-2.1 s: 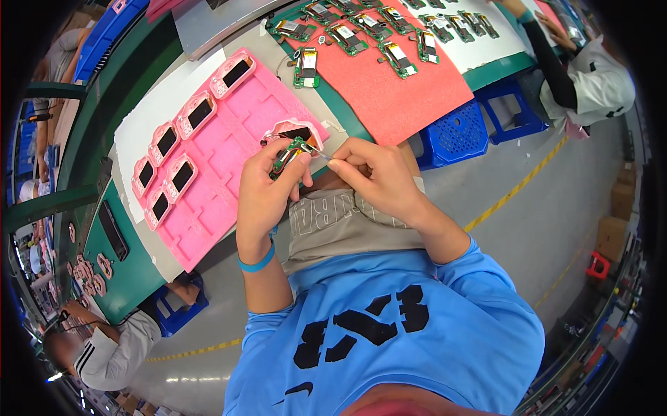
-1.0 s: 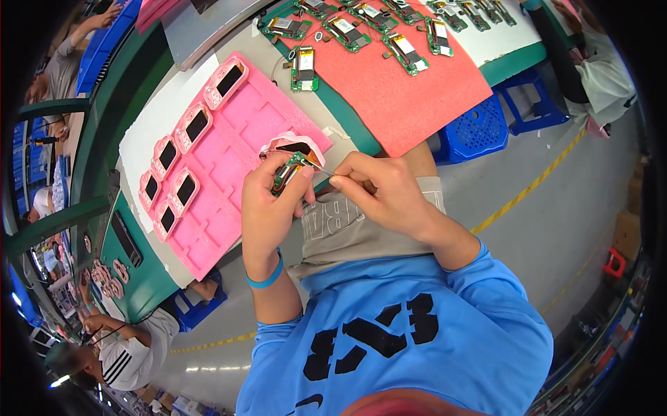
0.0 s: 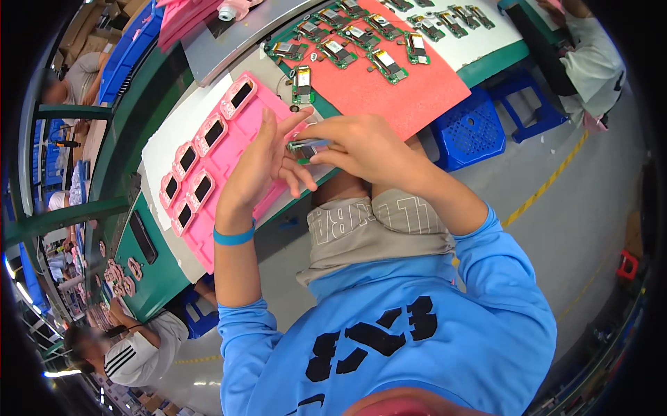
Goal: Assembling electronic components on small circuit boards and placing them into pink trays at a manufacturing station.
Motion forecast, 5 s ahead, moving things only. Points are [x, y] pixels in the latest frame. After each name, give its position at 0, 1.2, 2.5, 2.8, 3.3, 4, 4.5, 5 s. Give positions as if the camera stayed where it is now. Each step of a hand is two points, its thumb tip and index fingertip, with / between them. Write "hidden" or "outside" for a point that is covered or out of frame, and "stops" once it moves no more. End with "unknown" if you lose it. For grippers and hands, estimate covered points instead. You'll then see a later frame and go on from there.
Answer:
metal tweezers: [313, 145] [317, 137] [322, 168] [341, 168] [333, 168] [339, 167] [332, 161] hidden
pink casing with screen: [304, 146] [301, 145] [167, 86] [99, 157] stops
pink casing with white knob: [238, 8] [238, 8] [238, 8] [238, 8] [248, 5] [153, 79] [145, 78] [101, 79]
left hand: [276, 112]/[315, 124] [316, 167]/[293, 128] [165, 107]/[157, 97] [178, 62]/[167, 49] [265, 3]/[242, 11] [166, 60]/[156, 79] [180, 63]/[165, 68] [243, 214]/[244, 166]
right hand: [321, 157]/[304, 135] [323, 148]/[313, 128] [338, 172]/[321, 156] [345, 171]/[321, 151] [337, 171]/[320, 153] [340, 170]/[321, 152] [335, 166]/[321, 151] [401, 94]/[409, 74]

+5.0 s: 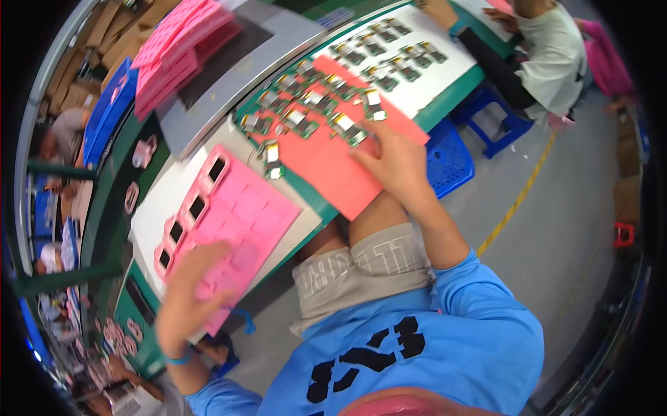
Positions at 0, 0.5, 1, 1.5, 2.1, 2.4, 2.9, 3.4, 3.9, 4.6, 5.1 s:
metal tweezers: hidden hidden hidden hidden hidden [312, 246] [313, 252] [318, 248] [342, 240] [304, 245] [300, 243]
green circuit board with battery: [348, 129] [355, 143] [316, 168] [325, 169] [280, 277] [245, 284] [274, 298] [280, 292] [239, 230] [248, 207] [246, 210]
pink casing with screen: [194, 259] [194, 259] [189, 251] [269, 220] stops
left hand: [233, 286]/[227, 243] [244, 276]/[234, 255] [191, 266]/[186, 257] [267, 243]/[263, 231] [271, 270]/[284, 258] [246, 283]/[256, 276] [286, 291]/[290, 285] [295, 287]/[300, 287] [259, 227]/[251, 220] [267, 209]/[261, 199] [265, 209]/[259, 202]
right hand: [360, 153]/[365, 130] [360, 167]/[366, 145] [323, 182]/[331, 163] [330, 194]/[340, 173] [309, 293]/[305, 277] [312, 258]/[304, 244] [309, 262]/[298, 251] [313, 255]/[304, 249] [333, 229]/[319, 233] [292, 232]/[293, 248] [287, 232]/[293, 246]

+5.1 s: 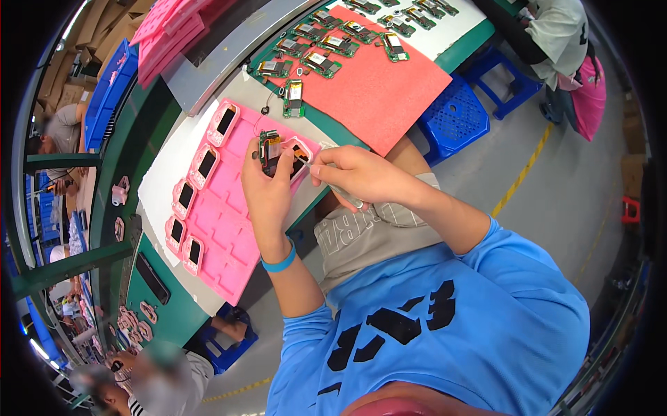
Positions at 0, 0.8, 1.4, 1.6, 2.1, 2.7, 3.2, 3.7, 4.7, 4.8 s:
green circuit board with battery: [269, 152] [265, 158] [285, 180] [285, 180] [286, 181] [289, 185] [287, 180] [288, 181] [282, 179] [286, 172]
left hand: [290, 150]/[283, 144] [282, 155]/[273, 146] [293, 177]/[294, 166] [293, 178]/[294, 167] [297, 178]/[298, 167] [298, 180]/[299, 169] [299, 178]/[301, 169] [300, 178]/[302, 169] [308, 165]/[311, 168] [306, 163]/[309, 168]
right hand: [317, 171]/[323, 187] [319, 173]/[323, 187] [329, 179]/[323, 175] [330, 180]/[322, 172] [332, 179]/[323, 171] [331, 182]/[322, 173] [331, 181]/[320, 176] [332, 182]/[321, 176] [338, 180]/[329, 173] [337, 179]/[329, 174]

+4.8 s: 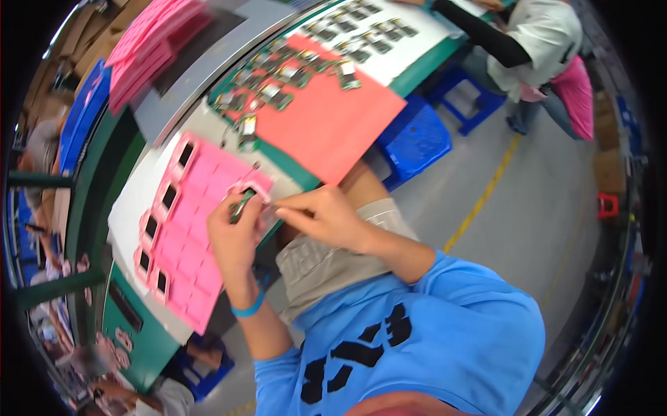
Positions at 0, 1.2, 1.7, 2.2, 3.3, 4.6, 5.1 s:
metal tweezers: [287, 208] [277, 166] [280, 171] [284, 170] [273, 191] hidden [307, 216]
green circuit board with battery: [242, 205] [238, 218] [226, 223] [222, 215] hidden [108, 193] [108, 193]
pink casing with screen: [251, 196] [260, 184] [261, 190] [258, 188] [116, 145] [111, 189] [111, 189]
green circuit board with battery: [248, 132] [248, 132] [248, 132] [248, 132] [248, 132] [260, 116] [299, 261]
pink casing with screen: [184, 154] [184, 154] [184, 154] [184, 154] [184, 154] [243, 195] [246, 195]
left hand: [261, 196]/[264, 200] [272, 195]/[242, 156] [277, 199]/[241, 166] [279, 198]/[246, 166] [118, 161]/[115, 156] [252, 215]/[245, 206] [298, 257]/[302, 241]
right hand: [291, 211]/[284, 206] [280, 179]/[265, 165] [286, 178]/[272, 167] [289, 173]/[272, 162] [272, 198]/[258, 185] [268, 106]/[271, 104] [308, 232]/[307, 228]

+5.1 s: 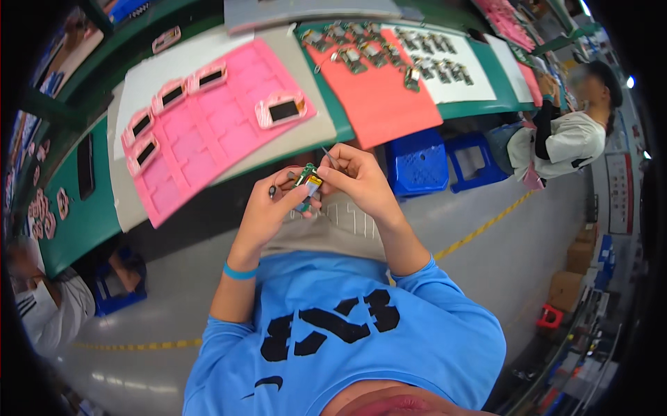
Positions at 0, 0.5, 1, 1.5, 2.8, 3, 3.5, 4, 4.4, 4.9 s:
metal tweezers: [329, 157] [328, 174] [327, 189] [326, 203] [308, 149] [309, 150] [302, 141] [304, 144] [301, 144] [313, 121]
green circuit board with battery: [308, 187] [313, 234] [304, 227] [283, 183] [277, 96] [279, 95] [269, 116] [270, 120] [271, 117] [286, 113]
left hand: [305, 187]/[313, 176] [321, 237]/[323, 244] [318, 230]/[315, 242] [293, 194]/[292, 199] [288, 109]/[280, 99] [290, 110]/[281, 99] [274, 127]/[275, 121] [275, 130]/[280, 125] [281, 129]/[281, 124] [285, 81]/[289, 96]
right hand: [323, 171]/[322, 168] [322, 211]/[322, 212] [312, 212]/[311, 212] [333, 196]/[320, 199] [304, 136]/[300, 154] [303, 137]/[299, 154] [304, 146]/[296, 157] [308, 149]/[300, 145] [307, 152]/[299, 148] [323, 128]/[316, 110]

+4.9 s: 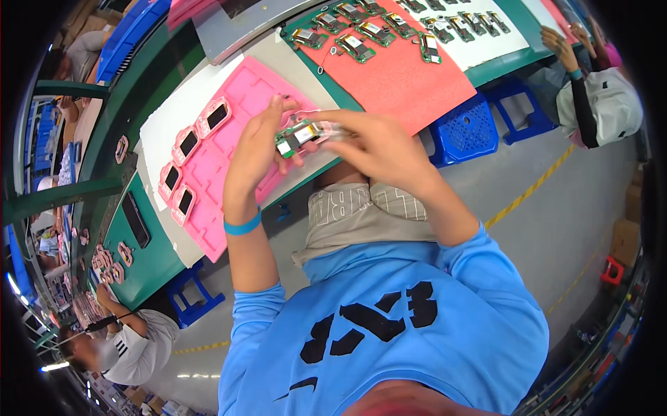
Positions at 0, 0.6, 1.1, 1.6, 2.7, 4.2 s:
metal tweezers: [331, 132] [309, 130] [310, 124] [310, 125] [312, 126] hidden
green circuit board with battery: [298, 137] [299, 136] [298, 133] [296, 132] [298, 132] [276, 122]
pink casing with screen: [311, 129] [299, 133] [298, 132] [296, 132] [297, 132] [277, 123]
left hand: [287, 102]/[300, 109] [297, 152]/[275, 118] [301, 152]/[273, 120] [302, 152]/[274, 121] [301, 152]/[273, 119] [278, 152]/[253, 128]
right hand: [344, 137]/[332, 119] [316, 132]/[300, 120] [319, 128]/[306, 118] [324, 117]/[310, 111] [320, 120]/[305, 111] [337, 122]/[322, 103]

